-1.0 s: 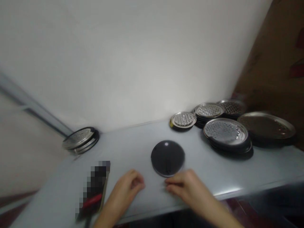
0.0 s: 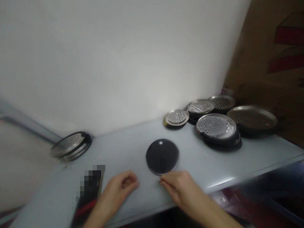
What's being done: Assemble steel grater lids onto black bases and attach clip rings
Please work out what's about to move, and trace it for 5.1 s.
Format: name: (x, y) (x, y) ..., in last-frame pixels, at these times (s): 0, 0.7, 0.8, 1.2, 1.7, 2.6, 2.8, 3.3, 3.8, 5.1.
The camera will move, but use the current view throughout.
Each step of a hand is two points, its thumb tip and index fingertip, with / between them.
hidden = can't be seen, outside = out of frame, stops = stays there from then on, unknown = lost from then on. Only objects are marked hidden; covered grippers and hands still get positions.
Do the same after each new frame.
assembled black base with steel grater lid: (162, 156) (162, 156) (162, 156) (162, 156) (162, 156) (162, 156) (162, 156) (162, 156) (162, 152) (116, 135)
small metal clip: (160, 181) (165, 173) (165, 177) (164, 175) (163, 173) (163, 170) (163, 170) (165, 172) (170, 167) hidden
left hand: (141, 182)/(138, 186) (167, 177)/(163, 176) (168, 177)/(163, 174) (164, 174)/(159, 173) (157, 173)/(154, 168) (158, 170)/(163, 175) (158, 170)/(163, 175) (161, 173)/(165, 177) (164, 169)/(168, 158) (102, 136)/(105, 138)
right hand: (161, 183)/(161, 193) (167, 177)/(163, 183) (167, 178)/(164, 184) (167, 178)/(164, 185) (165, 179)/(161, 185) (169, 170)/(164, 172) (169, 171)/(164, 173) (174, 172)/(164, 174) (178, 167)/(172, 170) (181, 174)/(174, 171)

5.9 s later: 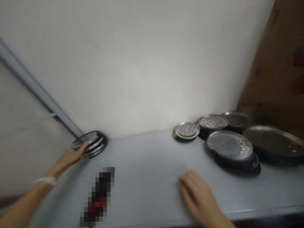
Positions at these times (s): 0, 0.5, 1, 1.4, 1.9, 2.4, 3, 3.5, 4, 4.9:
assembled black base with steel grater lid: (103, 141) (87, 141) stops
rimmed steel grater lid: (187, 131) (187, 131) (184, 132) (161, 159) (150, 178) (158, 194) (157, 188) (160, 194) (161, 173) (169, 199)
flat perforated steel disc: (187, 129) (187, 129) (184, 131) (159, 157) (147, 175) (153, 185) (134, 170) stops
gold metal tray: (175, 134) (175, 134) (173, 136) (171, 170) (174, 168) (183, 155) stops
black round base with raised half rim: hidden hidden hidden (180, 165) (181, 165) (188, 156) stops
right hand: (184, 186)/(178, 185) (183, 183)/(177, 184) (187, 182)/(182, 183) (181, 186)/(175, 174) (183, 186)/(183, 177) (182, 183)/(180, 176) (176, 210)/(174, 204) (176, 201)/(177, 201) (191, 178)/(186, 172) (187, 179)/(184, 182)

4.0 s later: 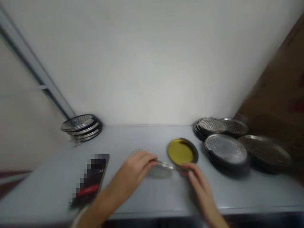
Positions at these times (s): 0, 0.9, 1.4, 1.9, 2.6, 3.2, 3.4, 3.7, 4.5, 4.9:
rimmed steel grater lid: (164, 166) (168, 191) (162, 184) (163, 187) (163, 187) (163, 187) (163, 187) (155, 176) (155, 154) (155, 154)
flat perforated steel disc: (137, 154) (137, 154) (138, 163) (134, 166) (129, 166) (129, 166) (129, 166) (129, 166) (127, 175) (133, 179)
gold metal tray: (181, 152) (181, 152) (181, 152) (181, 152) (177, 157) (175, 187) (177, 194) (184, 193) (173, 199) (170, 204)
left hand: (154, 162)/(159, 162) (154, 213)/(159, 209) (138, 173)/(138, 164) (136, 174)/(133, 171) (173, 172)/(172, 170) (164, 205)/(163, 208) (165, 213)/(164, 215) (169, 218)/(167, 188) (133, 184)/(130, 175) (138, 190)/(135, 181)
right hand: (189, 174)/(183, 168) (185, 174)/(181, 176) (180, 186)/(173, 184) (185, 180)/(180, 174) (187, 177)/(185, 168) (190, 172)/(189, 164) (190, 177)/(190, 170) (197, 183)/(193, 178) (185, 182)/(181, 183) (184, 182)/(183, 190)

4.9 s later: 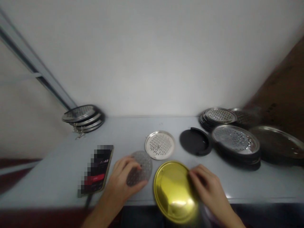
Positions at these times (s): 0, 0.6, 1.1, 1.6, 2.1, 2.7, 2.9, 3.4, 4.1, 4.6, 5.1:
flat perforated steel disc: (139, 169) (178, 186) (178, 186) (178, 186) (175, 187) (173, 185) (173, 185) (173, 182) (170, 183) stops
gold metal tray: (176, 192) (179, 193) (178, 192) (176, 191) (174, 189) (173, 188) (173, 188) (173, 187) (172, 187) stops
left hand: (144, 179)/(141, 171) (178, 213)/(179, 190) (178, 208)/(180, 188) (165, 201)/(164, 180) (166, 214)/(162, 186) (167, 213)/(162, 192) (167, 214)/(160, 193) (168, 213)/(159, 192) (164, 210)/(162, 194) (161, 204)/(161, 200) (164, 206)/(160, 197)
right hand: (190, 172)/(189, 180) (195, 170)/(190, 173) (194, 171)/(189, 173) (184, 183)/(181, 167) (174, 204)/(170, 171) (180, 203)/(170, 173) (180, 204)/(171, 174) (183, 203)/(172, 172) (178, 199)/(168, 171) (177, 198)/(168, 172) (175, 200)/(168, 175)

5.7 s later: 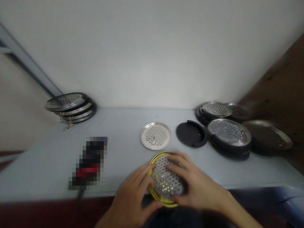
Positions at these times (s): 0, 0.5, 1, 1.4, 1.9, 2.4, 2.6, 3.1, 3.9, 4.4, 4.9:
rimmed steel grater lid: (155, 136) (155, 136) (155, 136) (155, 136) (155, 136) (155, 136) (155, 136) (155, 136) (168, 165) stops
gold metal tray: (167, 179) (166, 179) (166, 178) (166, 178) (166, 177) (167, 177) (168, 177) (168, 176) (167, 182) (167, 186) hidden
left hand: (161, 202)/(155, 184) (160, 200)/(159, 180) (158, 198)/(157, 187) (160, 201)/(156, 186) (162, 201)/(158, 178) (159, 200)/(152, 188) (159, 199)/(155, 185) (146, 151)/(153, 147) (151, 152)/(151, 149) (158, 172)/(156, 154) (160, 182)/(155, 156)
right hand: (175, 198)/(163, 168) (176, 199)/(164, 165) (178, 195)/(164, 170) (177, 195)/(161, 173) (169, 198)/(158, 167) (180, 177)/(178, 153) (183, 173)/(180, 160) (179, 197)/(176, 177) (176, 184)/(191, 158) (175, 190)/(182, 159) (185, 173)/(190, 151)

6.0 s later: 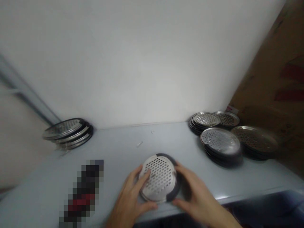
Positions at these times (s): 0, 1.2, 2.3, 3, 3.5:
black round base with raised half rim: (166, 177) (165, 157) stops
small metal clip: (140, 144) (158, 138) (171, 130) (164, 136) (164, 137)
small metal ring: (153, 132) (153, 132) (154, 129) (164, 136) (162, 138)
left hand: (152, 204)/(150, 171) (144, 143)/(143, 139) (157, 127)/(155, 124) (164, 135)/(163, 138) (163, 140)/(164, 140)
right hand: (178, 202)/(173, 169) (160, 136)/(160, 140) (171, 129)/(169, 131) (164, 136)/(164, 141) (164, 140)/(163, 143)

